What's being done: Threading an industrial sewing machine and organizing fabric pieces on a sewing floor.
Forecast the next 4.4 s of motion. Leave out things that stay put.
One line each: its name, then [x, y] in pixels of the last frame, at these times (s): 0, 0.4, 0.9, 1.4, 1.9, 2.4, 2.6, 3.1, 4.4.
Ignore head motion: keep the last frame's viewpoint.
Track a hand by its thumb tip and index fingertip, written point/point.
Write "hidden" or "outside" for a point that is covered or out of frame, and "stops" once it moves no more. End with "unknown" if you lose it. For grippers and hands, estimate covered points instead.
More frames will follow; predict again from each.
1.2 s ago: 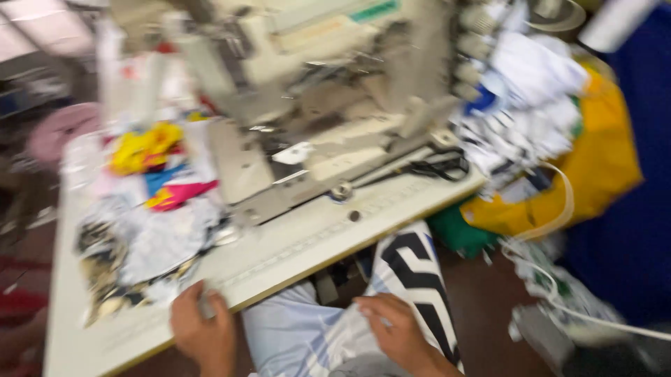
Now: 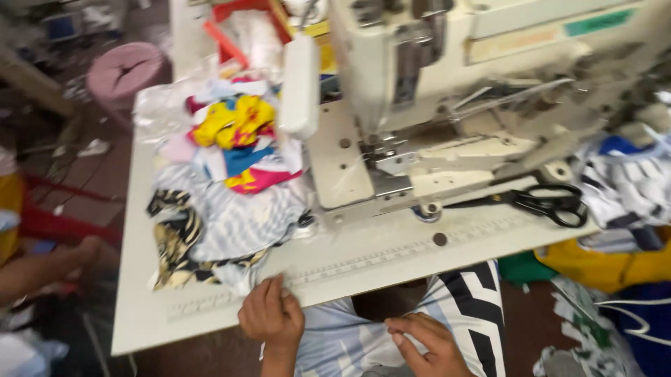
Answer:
left hand: [277, 293]/[281, 277] [276, 293]/[274, 274] [286, 297]/[281, 274] [279, 290]/[268, 265] [278, 282]/[268, 265] [287, 10]/[297, 9] outside outside [317, 279]/[316, 263]
right hand: [394, 334]/[387, 323] [452, 285]/[444, 272] [597, 242]/[623, 230] [608, 220]/[612, 209] [617, 269]/[643, 262] [447, 234]/[442, 224] [444, 235]/[436, 230] [441, 234]/[434, 234] [539, 125]/[535, 126]

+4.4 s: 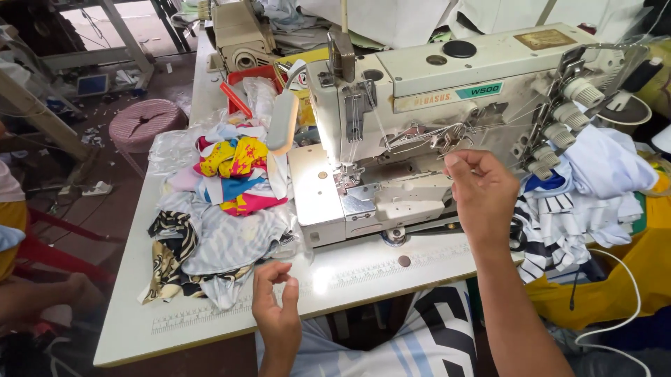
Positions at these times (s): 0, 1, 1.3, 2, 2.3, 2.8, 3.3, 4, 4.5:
left hand: [290, 281]/[291, 268] [288, 302]/[287, 286] [314, 287]/[315, 272] [418, 216]/[417, 225] [422, 198]/[411, 177] [433, 171]/[432, 180] [393, 331]/[390, 338] [320, 203]/[303, 194] [314, 195]/[297, 181]
right hand: [448, 157]/[448, 159] [461, 268]/[453, 283] [477, 350]/[478, 337] [459, 356]/[463, 348] [452, 329]/[453, 322] [444, 346]/[445, 338] [448, 331]/[447, 324] [360, 195]/[361, 188] [346, 183]/[353, 191]

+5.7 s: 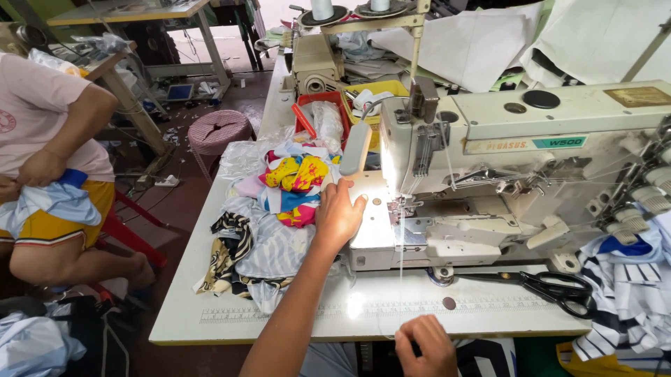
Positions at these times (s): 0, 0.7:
white sewing thread: [402, 274] [393, 246]
left hand: [363, 197]/[350, 185] [386, 263]/[395, 262]
right hand: [402, 330]/[401, 348] [413, 343]/[402, 338]

